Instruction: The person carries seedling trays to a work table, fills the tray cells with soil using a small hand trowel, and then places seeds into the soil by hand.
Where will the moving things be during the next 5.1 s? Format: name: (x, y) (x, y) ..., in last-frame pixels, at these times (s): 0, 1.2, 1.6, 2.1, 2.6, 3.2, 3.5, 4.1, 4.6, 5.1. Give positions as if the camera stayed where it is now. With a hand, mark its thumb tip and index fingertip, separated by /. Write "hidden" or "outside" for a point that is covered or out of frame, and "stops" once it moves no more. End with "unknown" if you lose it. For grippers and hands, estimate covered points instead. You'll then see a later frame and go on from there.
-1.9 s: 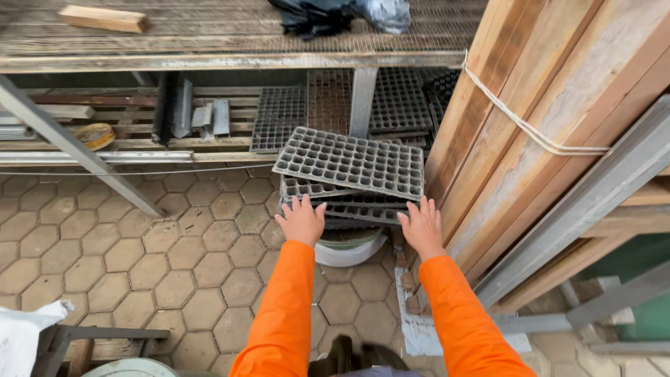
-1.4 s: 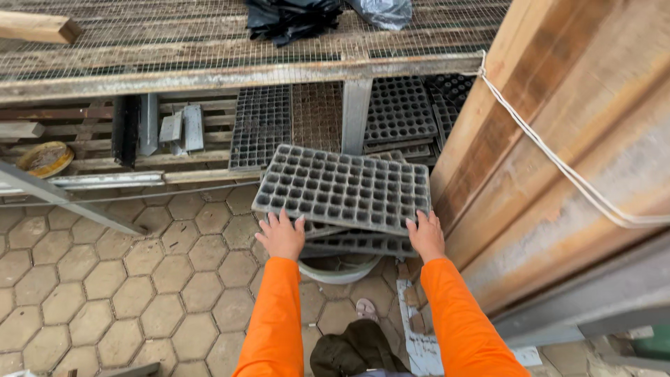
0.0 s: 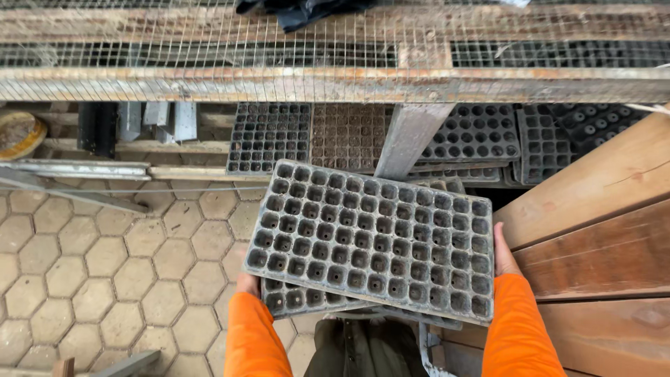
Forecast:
stack of grey plastic seedling trays: (372, 243) (398, 260) (393, 244) (399, 247) (406, 285) outside outside outside outside outside
left hand: (231, 245)/(265, 235) (294, 257)/(279, 257) (275, 237)/(267, 235) (266, 254)/(259, 252) (253, 313)/(244, 311) outside outside outside outside outside
right hand: (499, 221)/(469, 230) (487, 227)/(473, 237) (491, 237)/(476, 246) (511, 282)/(493, 289) (528, 343)/(506, 347) outside outside outside outside outside

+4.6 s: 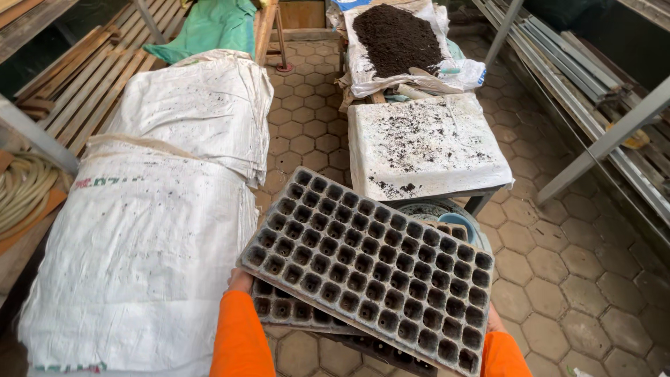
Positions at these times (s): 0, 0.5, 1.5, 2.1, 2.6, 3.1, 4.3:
stack of grey plastic seedling trays: (366, 269) (375, 187) (401, 107) (415, 102) (420, 93) (422, 117) (425, 108)
left hand: (258, 252)/(245, 265) (299, 161)/(292, 165) (383, 75)/(384, 84) (404, 66)/(409, 75) (405, 66)/(411, 74) (398, 82)/(402, 88) (406, 81)/(409, 79)
right hand: (462, 269)/(446, 272) (447, 195)/(434, 197) (440, 132)/(436, 133) (445, 136)/(443, 138) (452, 116)/(448, 118) (466, 173)/(463, 183) (449, 152)/(458, 167)

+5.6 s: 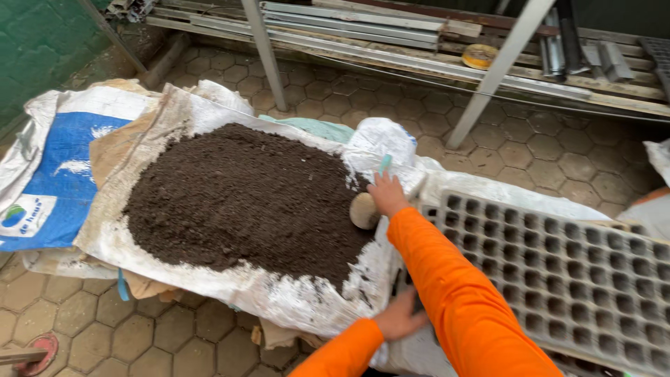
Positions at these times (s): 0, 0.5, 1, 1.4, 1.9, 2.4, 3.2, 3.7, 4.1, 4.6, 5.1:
stack of grey plastic seedling trays: (560, 283) (560, 283) (560, 283) (560, 283) (560, 283) (560, 283) (566, 290) (570, 291) (583, 297) (583, 295) (571, 292)
hand trowel with teal handle: (367, 205) (380, 210) (378, 210) (354, 235) (352, 238) (391, 242) (511, 242) (505, 263) (512, 280) (530, 274) (406, 207)
left hand: (430, 316)/(425, 281) (392, 315)/(389, 286) (321, 212)/(302, 197) (327, 212)/(315, 197) (330, 207)/(320, 193) (347, 195)/(338, 184) (430, 248)/(427, 243) (424, 244)/(422, 240) (431, 247)/(428, 235) (440, 254)/(446, 238) (440, 268)/(436, 261)
right hand: (375, 195)/(372, 188) (398, 188)/(400, 189) (375, 231)/(383, 228) (353, 255)/(359, 249) (354, 258)/(361, 251) (403, 273)/(404, 260) (530, 279)/(534, 260) (541, 311)/(538, 285) (557, 338)/(551, 307) (572, 336)/(571, 308) (431, 241)/(428, 227)

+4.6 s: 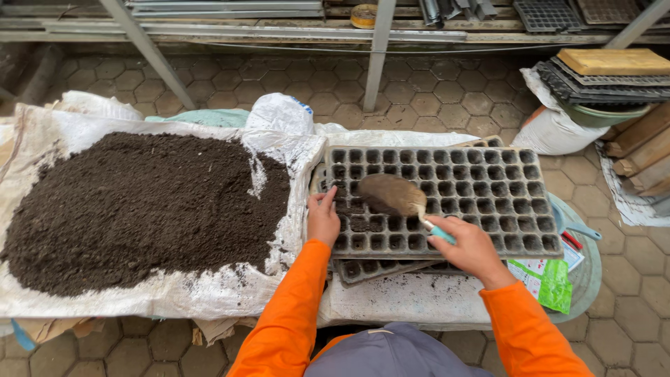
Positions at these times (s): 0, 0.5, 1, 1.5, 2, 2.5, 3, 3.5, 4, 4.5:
hand trowel with teal handle: (400, 199) (288, 169) (265, 208) (254, 207) (303, 198) (381, 177) (390, 168) (381, 161) (361, 152) (388, 185)
left hand: (334, 204)/(336, 189) (344, 218)/(341, 212) (349, 232)/(352, 224) (344, 229)/(347, 219) (337, 209)/(337, 201) (335, 174)/(335, 171) stops
right hand: (433, 239)/(429, 217) (314, 194)/(313, 182) (272, 224)/(279, 226) (267, 216)/(268, 215) (334, 219)/(327, 209) (397, 204)/(399, 189) (404, 197)/(406, 182) (399, 195)/(400, 177) (380, 186)/(380, 167) (420, 226)/(410, 203)

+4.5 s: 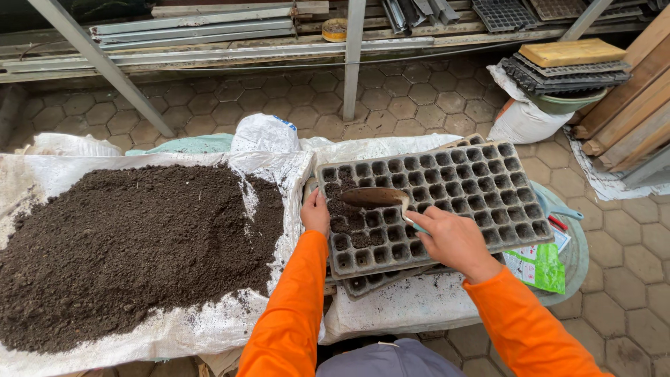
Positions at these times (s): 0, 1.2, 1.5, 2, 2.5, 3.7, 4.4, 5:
hand trowel with teal handle: (382, 199) (379, 195) (406, 215) (264, 189) (267, 253) (324, 222) (405, 195) (396, 179)
left hand: (321, 194)/(320, 189) (311, 185)/(317, 190) (316, 193)/(320, 196) (340, 241)/(334, 233) (349, 257)/(348, 244) (331, 228)/(328, 220) (325, 219)/(324, 212) (325, 221)/(322, 214)
right hand: (419, 236)/(406, 214) (427, 226)/(408, 210) (447, 247)/(434, 230) (293, 218)/(287, 203) (278, 261)/(289, 266) (360, 239)/(351, 229) (423, 222)/(425, 205) (416, 209)/(416, 191)

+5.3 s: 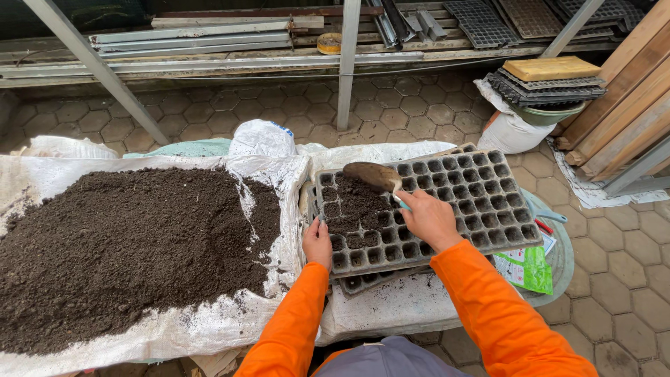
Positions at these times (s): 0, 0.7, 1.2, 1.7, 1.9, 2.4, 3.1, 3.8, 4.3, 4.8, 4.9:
stack of grey plastic seedling trays: (425, 213) (425, 211) (426, 210) (426, 212) (427, 211) (423, 214) (424, 221) (408, 217) (417, 216) stops
hand trowel with teal handle: (378, 179) (396, 198) (377, 205) (392, 204) (376, 200) (390, 181) (380, 205) (237, 234) (234, 243) (259, 231) (285, 225)
left hand: (322, 224)/(319, 218) (320, 223)/(318, 217) (320, 224)/(318, 218) (325, 229)/(323, 220) (328, 229)/(327, 219) (327, 228)/(327, 219) (332, 234)/(332, 226) (338, 268)/(337, 253) (337, 267)/(339, 256) (327, 253)/(330, 244) (323, 248)/(327, 241)
right hand: (402, 210)/(398, 193) (422, 240)/(418, 221) (392, 244)/(395, 227) (404, 243)/(408, 228) (390, 240)/(394, 223) (396, 221)/(402, 207) (390, 245)/(393, 230) (248, 253)/(251, 247) (246, 254)/(249, 253) (290, 247)/(284, 238) (318, 241)/(312, 234)

